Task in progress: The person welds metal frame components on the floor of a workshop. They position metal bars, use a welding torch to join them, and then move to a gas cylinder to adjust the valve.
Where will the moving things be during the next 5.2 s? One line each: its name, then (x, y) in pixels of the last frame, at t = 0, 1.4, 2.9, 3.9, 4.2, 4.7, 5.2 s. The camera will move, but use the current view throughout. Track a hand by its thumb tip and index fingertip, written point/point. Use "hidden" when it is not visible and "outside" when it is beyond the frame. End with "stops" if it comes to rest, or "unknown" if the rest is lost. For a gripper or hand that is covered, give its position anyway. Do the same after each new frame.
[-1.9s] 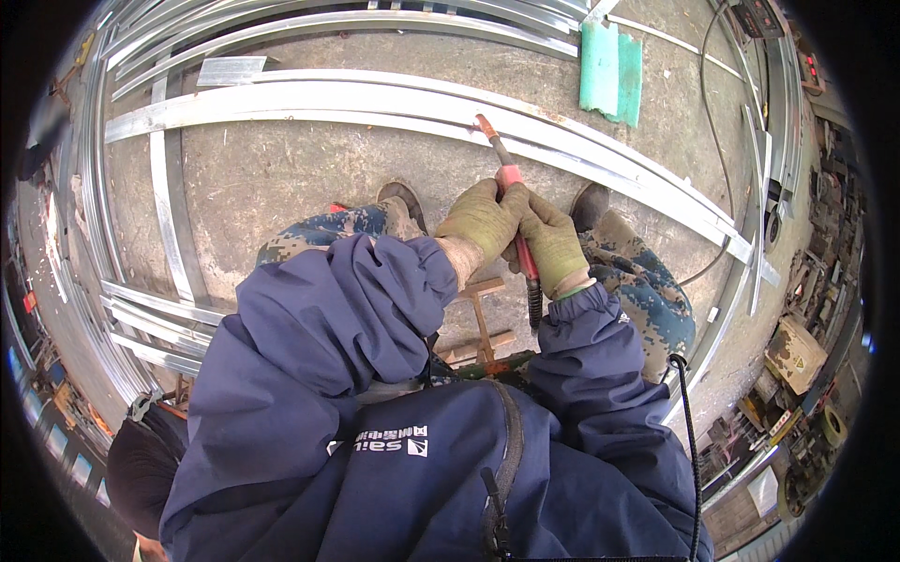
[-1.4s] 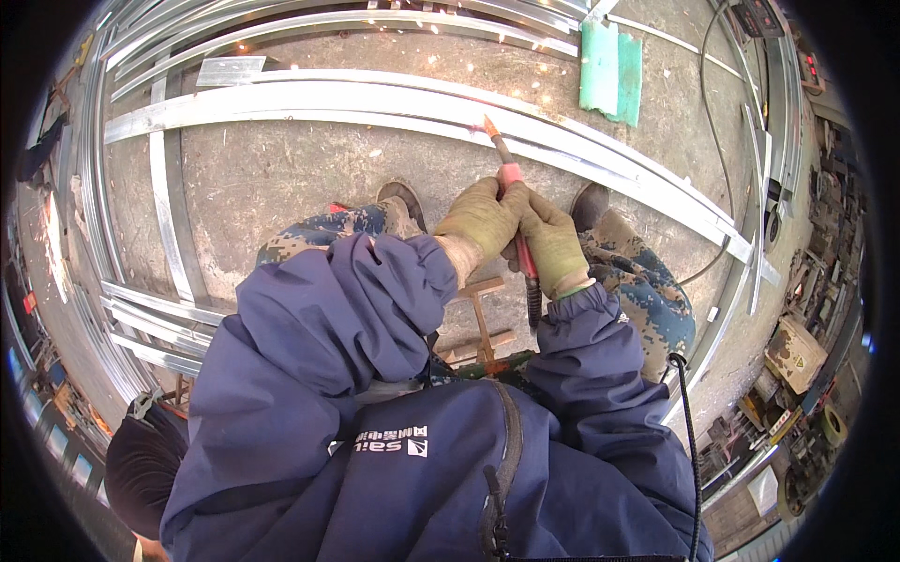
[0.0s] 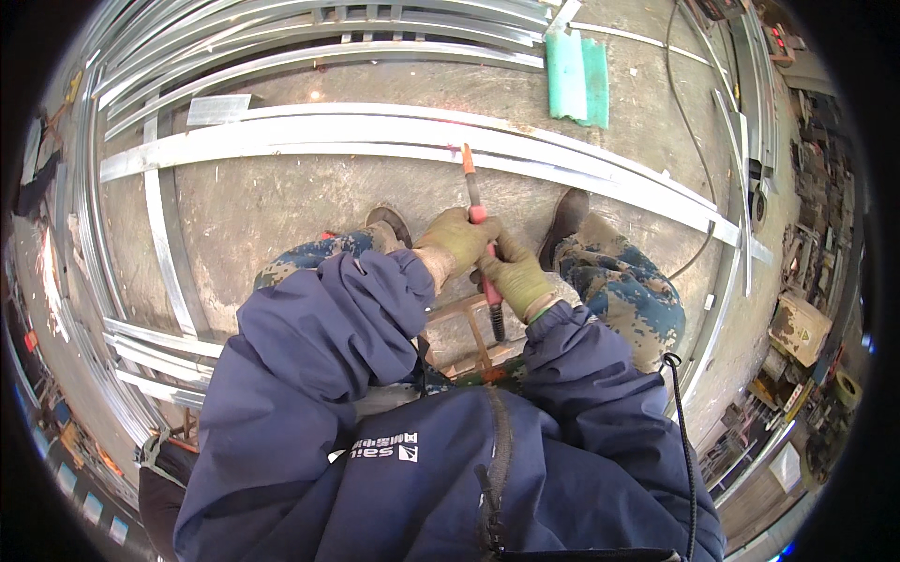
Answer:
long welded metal bar: (415, 136) (439, 143) (176, 290) (219, 367) (222, 393) (232, 437) (203, 406)
left hand: (496, 222)/(482, 232) (499, 238)/(484, 229) (258, 291)/(250, 249) (194, 342)/(207, 324) (201, 354)/(206, 346) (195, 378)/(197, 369) (166, 352)/(176, 337)
right hand: (474, 249)/(476, 231) (544, 168)/(546, 154) (536, 365)/(556, 282) (397, 387)/(371, 364) (395, 418)/(341, 410) (474, 494)/(454, 438) (401, 462)/(378, 419)

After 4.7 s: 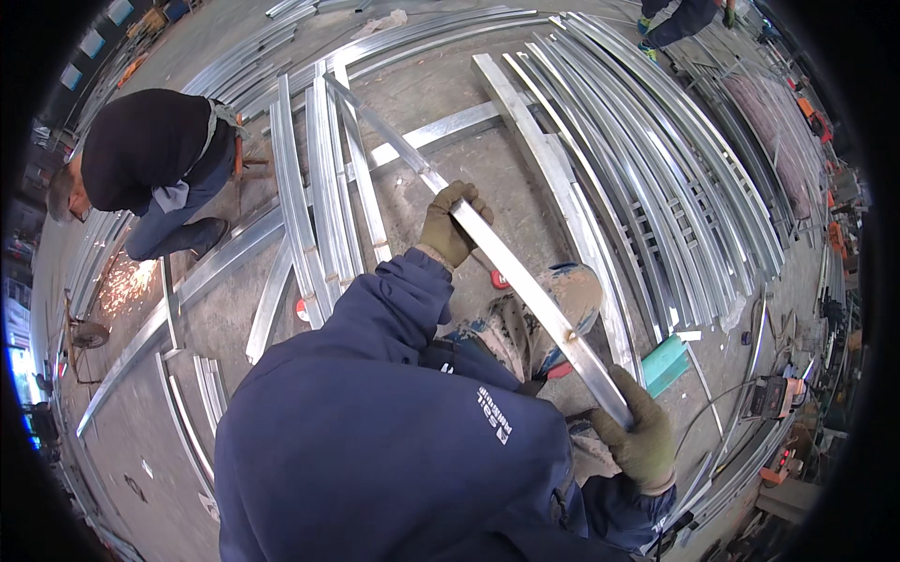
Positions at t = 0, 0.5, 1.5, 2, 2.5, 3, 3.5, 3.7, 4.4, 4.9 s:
red-handled welding torch: (560, 371) (560, 371) (560, 371) (560, 371) (560, 371) (560, 371) (560, 371) (560, 371) (560, 371) (535, 377)
long welded metal bar: (478, 229) (464, 195) (356, 265) (374, 275) (378, 221) (531, 235) stops
left hand: (460, 186)/(464, 188) (451, 152)/(462, 162) (371, 294)/(371, 287) (382, 327)/(378, 330) (388, 335)/(387, 326) (441, 238)/(439, 231) (675, 515)/(785, 517) (681, 530)/(758, 542) (736, 483)/(780, 479) (627, 308)/(633, 295)
right hand: (595, 415)/(611, 378) (554, 370)/(569, 341) (537, 294)/(536, 285) (547, 305)/(545, 298) (581, 321)/(581, 313) (645, 377)/(644, 370) (655, 428)/(650, 418) (659, 444)/(654, 436) (617, 393)/(607, 395) (520, 375)/(517, 389)

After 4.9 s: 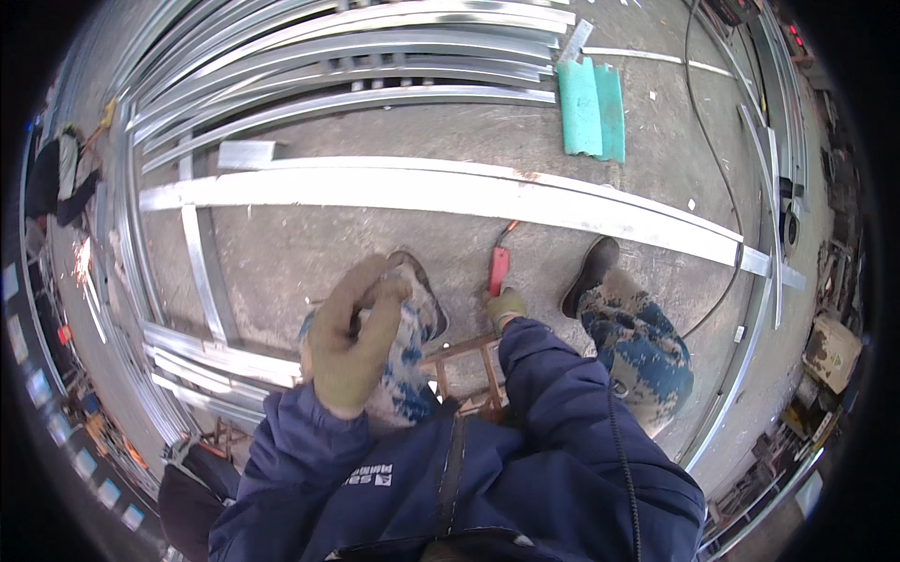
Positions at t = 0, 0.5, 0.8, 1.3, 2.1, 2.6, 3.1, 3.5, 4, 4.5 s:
red-handled welding torch: (499, 267) (461, 329) (518, 312) (818, 175) (789, 50) outside outside outside outside hidden
left hand: (384, 302)/(378, 263) (444, 239)/(430, 226) (428, 262)/(419, 252) (444, 131)/(420, 120) outside/(641, 9) (676, 48)/(678, 61) (761, 277)/(749, 283) (763, 294)/(753, 283) (759, 243)/(744, 257) (745, 150)/(728, 166)
right hand: (482, 292)/(500, 296) (460, 354)/(468, 347) (521, 346)/(525, 322) (833, 191)/(819, 181) unknown

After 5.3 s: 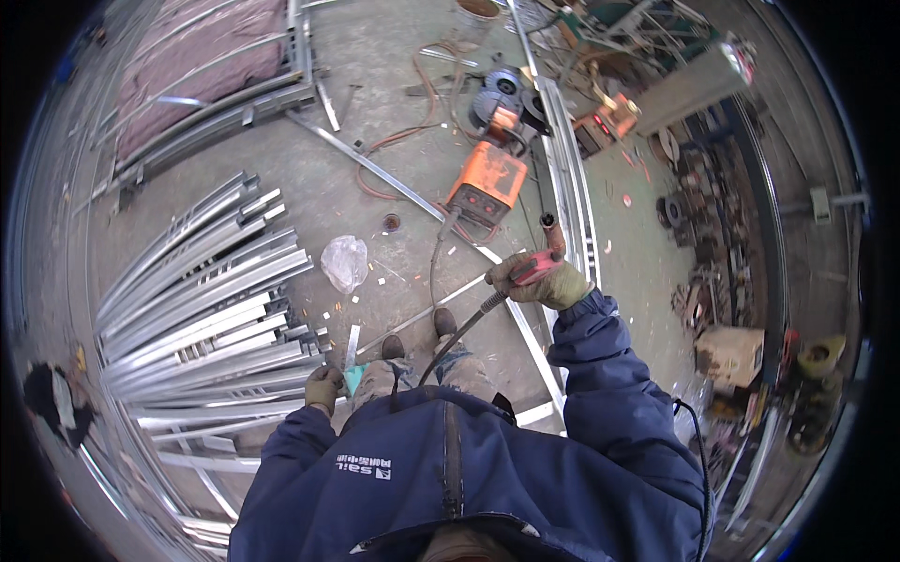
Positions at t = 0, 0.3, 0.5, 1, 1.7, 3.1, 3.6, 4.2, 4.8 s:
red-handled welding torch: (534, 267) (541, 283) (572, 260) (595, 303) (490, 323) (484, 287) (513, 281) stops
short galvanized metal bar: (532, 337) (532, 337) (532, 337) (532, 337) (532, 337) (515, 378) (523, 373) (589, 336) (671, 320)
left hand: (336, 372)/(340, 373) (333, 351)/(335, 353) (340, 344)/(341, 346) (355, 326)/(355, 328) (477, 352)/(476, 319) (471, 296)/(461, 284) (465, 305)/(455, 290) (566, 351)/(549, 344) (678, 317)/(674, 321)
right hand: (505, 297)/(499, 281) (524, 311)/(519, 293) (555, 282)/(557, 256) (581, 299)/(590, 291) (501, 322)/(494, 321) (518, 401)/(521, 395) (517, 410)/(518, 411) (578, 395)/(572, 393) (667, 382)/(657, 378)

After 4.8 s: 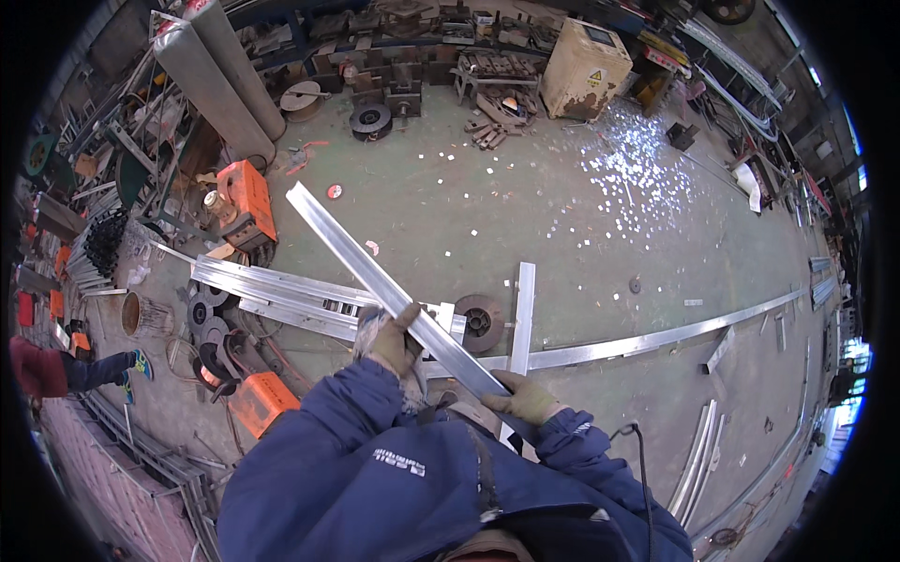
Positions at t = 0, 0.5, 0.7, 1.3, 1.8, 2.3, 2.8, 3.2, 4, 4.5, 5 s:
short galvanized metal bar: (415, 320) (407, 222) (390, 176) (353, 124) (343, 138) stops
left hand: (413, 307)/(422, 307) (399, 213)/(406, 218) (376, 186)/(383, 192) (337, 284)/(340, 288) (396, 266)/(398, 264) (380, 251)/(382, 254) (364, 289)/(365, 291) (242, 106)/(194, 123) outside outside outside
right hand: (483, 400)/(486, 380) (475, 293)/(490, 277) (425, 196)/(438, 199) (369, 122)/(378, 128) (421, 101)/(424, 102) (416, 20)/(410, 22) outside outside outside outside outside

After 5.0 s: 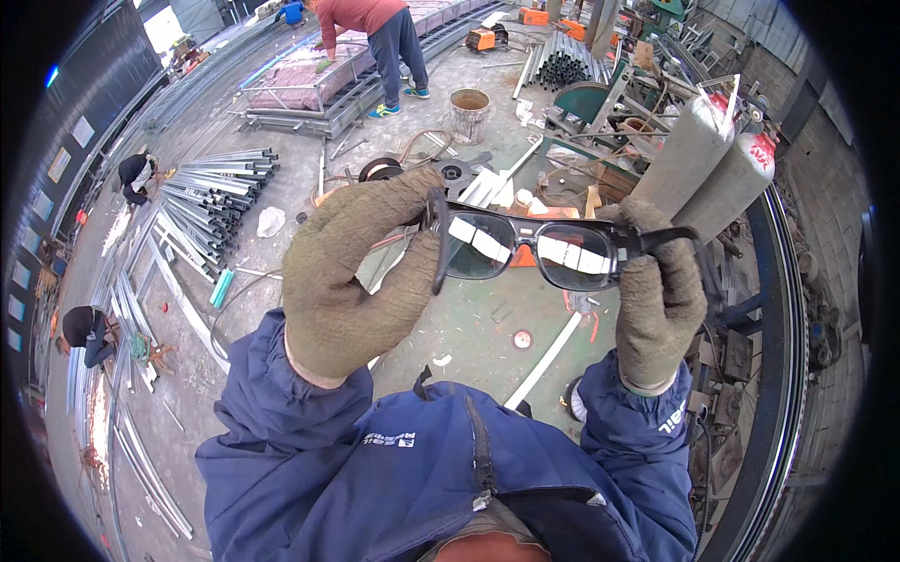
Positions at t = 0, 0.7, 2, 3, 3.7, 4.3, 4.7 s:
dark welding glasses: (526, 246) (510, 277) (483, 309) (501, 203) (748, 100) stops
left hand: (426, 244)/(418, 187) (452, 285)/(468, 249) (457, 303)/(455, 284) (431, 214)/(428, 206) (488, 180)/(476, 179) (495, 177)/(484, 178) (497, 180)/(487, 181)
right hand: (625, 261)/(633, 212) (554, 293)/(562, 258) (502, 329)/(503, 295) (513, 213)/(514, 209) (748, 111)/(760, 114) (748, 110)/(758, 112) (744, 109)/(753, 109)

